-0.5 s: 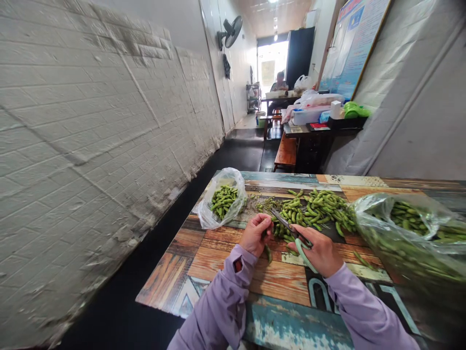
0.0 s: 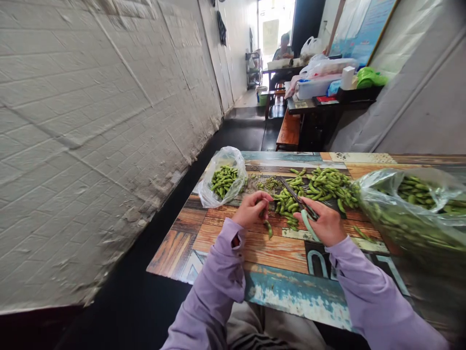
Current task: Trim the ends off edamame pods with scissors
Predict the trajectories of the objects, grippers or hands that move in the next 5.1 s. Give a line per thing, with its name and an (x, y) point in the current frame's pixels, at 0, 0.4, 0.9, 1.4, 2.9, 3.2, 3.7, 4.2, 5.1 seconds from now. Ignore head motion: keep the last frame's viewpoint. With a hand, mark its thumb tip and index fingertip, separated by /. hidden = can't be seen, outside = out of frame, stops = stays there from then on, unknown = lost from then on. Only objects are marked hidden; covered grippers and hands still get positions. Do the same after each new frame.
scissors with mint green handles: (301, 205) (302, 205) (298, 207) (292, 213) (291, 211) (292, 211) (292, 211) (303, 203) (308, 200)
green edamame pods, small handful: (268, 226) (269, 229) (264, 200) (264, 203) (261, 200) (261, 200) (261, 200) (263, 202) (284, 204)
left hand: (271, 202)/(272, 201) (266, 231)/(275, 231) (274, 204)/(270, 200) (276, 202)/(272, 205) (270, 198)/(265, 198) (271, 199)/(267, 199) (271, 199)/(267, 199) (263, 195)/(261, 195) (297, 202)/(295, 202)
right hand: (297, 214)/(298, 199) (296, 214)/(299, 199) (294, 217)/(294, 200) (289, 224)/(288, 205) (289, 223)/(288, 204) (289, 223)/(289, 204) (290, 223)/(289, 206) (297, 211)/(299, 197) (302, 207)/(303, 193)

